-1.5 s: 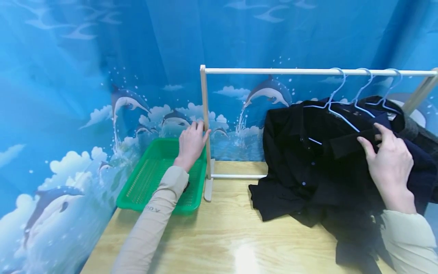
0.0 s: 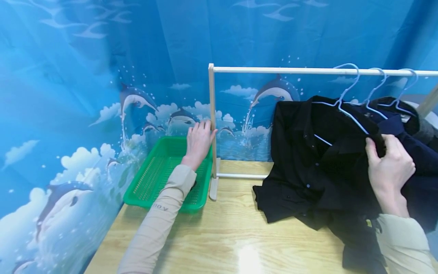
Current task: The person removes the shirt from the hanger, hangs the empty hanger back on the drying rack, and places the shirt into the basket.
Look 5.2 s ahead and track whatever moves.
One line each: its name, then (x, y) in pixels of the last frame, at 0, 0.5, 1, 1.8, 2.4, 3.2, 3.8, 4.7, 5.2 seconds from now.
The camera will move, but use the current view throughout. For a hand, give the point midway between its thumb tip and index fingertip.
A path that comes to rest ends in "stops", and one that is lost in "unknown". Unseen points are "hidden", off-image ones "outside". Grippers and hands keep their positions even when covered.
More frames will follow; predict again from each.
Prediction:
black polo shirt: (325, 169) (321, 169) (312, 174) (297, 182) (291, 185) (288, 190) (287, 192) (279, 192) (269, 193)
light blue wire hanger: (338, 109) (333, 110) (318, 121) (292, 141) (285, 148) (276, 157) (273, 159) (273, 156) (269, 153)
left hand: (214, 128) (214, 128) (214, 128) (214, 129) (214, 128) (214, 128) (214, 140) (223, 156) (216, 157)
right hand: (376, 137) (372, 139) (354, 147) (330, 162) (322, 168) (313, 175) (311, 176) (311, 173) (304, 169)

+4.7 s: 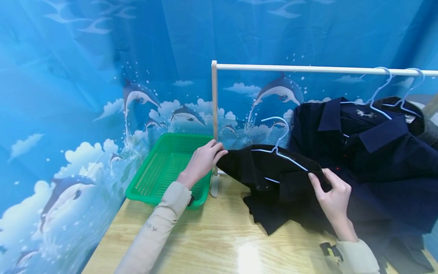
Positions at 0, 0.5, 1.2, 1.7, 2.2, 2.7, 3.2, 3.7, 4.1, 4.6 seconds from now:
black polo shirt: (281, 190) (271, 191) (260, 198) (257, 199) (258, 200) (259, 201) (260, 202) (260, 204) stops
light blue wire hanger: (275, 155) (271, 151) (253, 149) (252, 152) (254, 153) (257, 154) (254, 157) (251, 160) stops
left hand: (225, 153) (218, 155) (201, 158) (199, 166) (196, 171) (205, 169) (210, 170) (218, 170) (226, 170) (227, 169)
right hand: (313, 172) (306, 168) (296, 170) (298, 170) (300, 170) (304, 171) (300, 172) (296, 174) (291, 177) (293, 177)

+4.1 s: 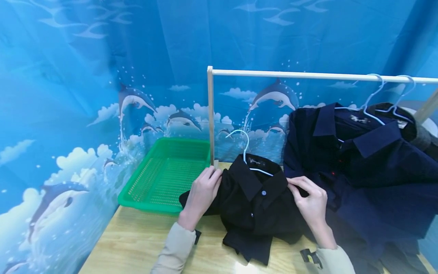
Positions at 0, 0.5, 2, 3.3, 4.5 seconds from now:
light blue wire hanger: (245, 167) (247, 166) (243, 157) (246, 164) (242, 158)
left hand: (222, 175) (223, 174) (214, 167) (214, 171) (212, 167)
right hand: (287, 182) (289, 181) (314, 173) (326, 162) (315, 171)

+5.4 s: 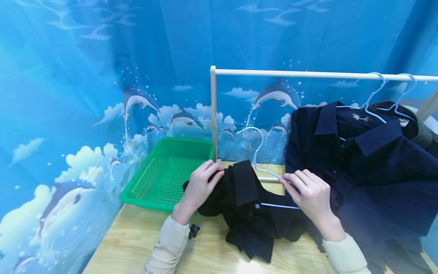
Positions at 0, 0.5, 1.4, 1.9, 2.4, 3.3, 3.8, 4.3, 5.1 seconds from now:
black polo shirt: (250, 210) (250, 210) (254, 212) (257, 215) (258, 216) (257, 216) (257, 216) (259, 215) (262, 216)
light blue wire hanger: (255, 169) (266, 167) (308, 153) (299, 132) (295, 105) (280, 110) stops
left hand: (224, 173) (222, 173) (210, 169) (233, 181) (241, 193) (238, 196) (242, 199) (247, 204) (244, 209)
right hand: (283, 178) (295, 177) (343, 169) (330, 149) (325, 120) (314, 128) (311, 152) (314, 184) (323, 214)

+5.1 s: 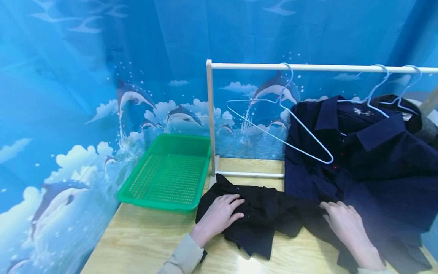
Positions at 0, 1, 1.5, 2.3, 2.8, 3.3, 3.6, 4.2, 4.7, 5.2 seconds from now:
black polo shirt: (261, 213) (253, 214) (250, 214) (251, 213) (248, 215) stops
left hand: (243, 207) (231, 198) (234, 201) (236, 208) (233, 208) (235, 204) (238, 210) stops
right hand: (323, 211) (250, 186) (256, 198) (313, 195) (259, 195) (253, 209) (252, 218) (251, 213) stops

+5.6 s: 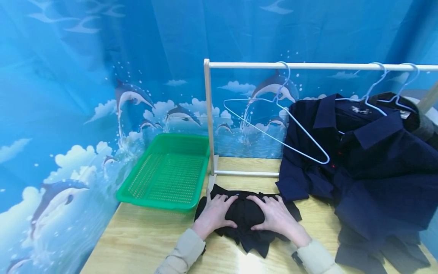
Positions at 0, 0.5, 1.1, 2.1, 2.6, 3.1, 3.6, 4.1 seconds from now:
black polo shirt: (246, 216) (246, 218) (246, 220) (248, 215) (253, 197) (244, 182) (212, 164) (173, 152)
left hand: (236, 212) (236, 212) (234, 211) (238, 205) (241, 192) (232, 179) (199, 160) (162, 147)
right hand: (249, 214) (249, 213) (251, 212) (257, 206) (260, 194) (252, 181) (220, 160) (183, 147)

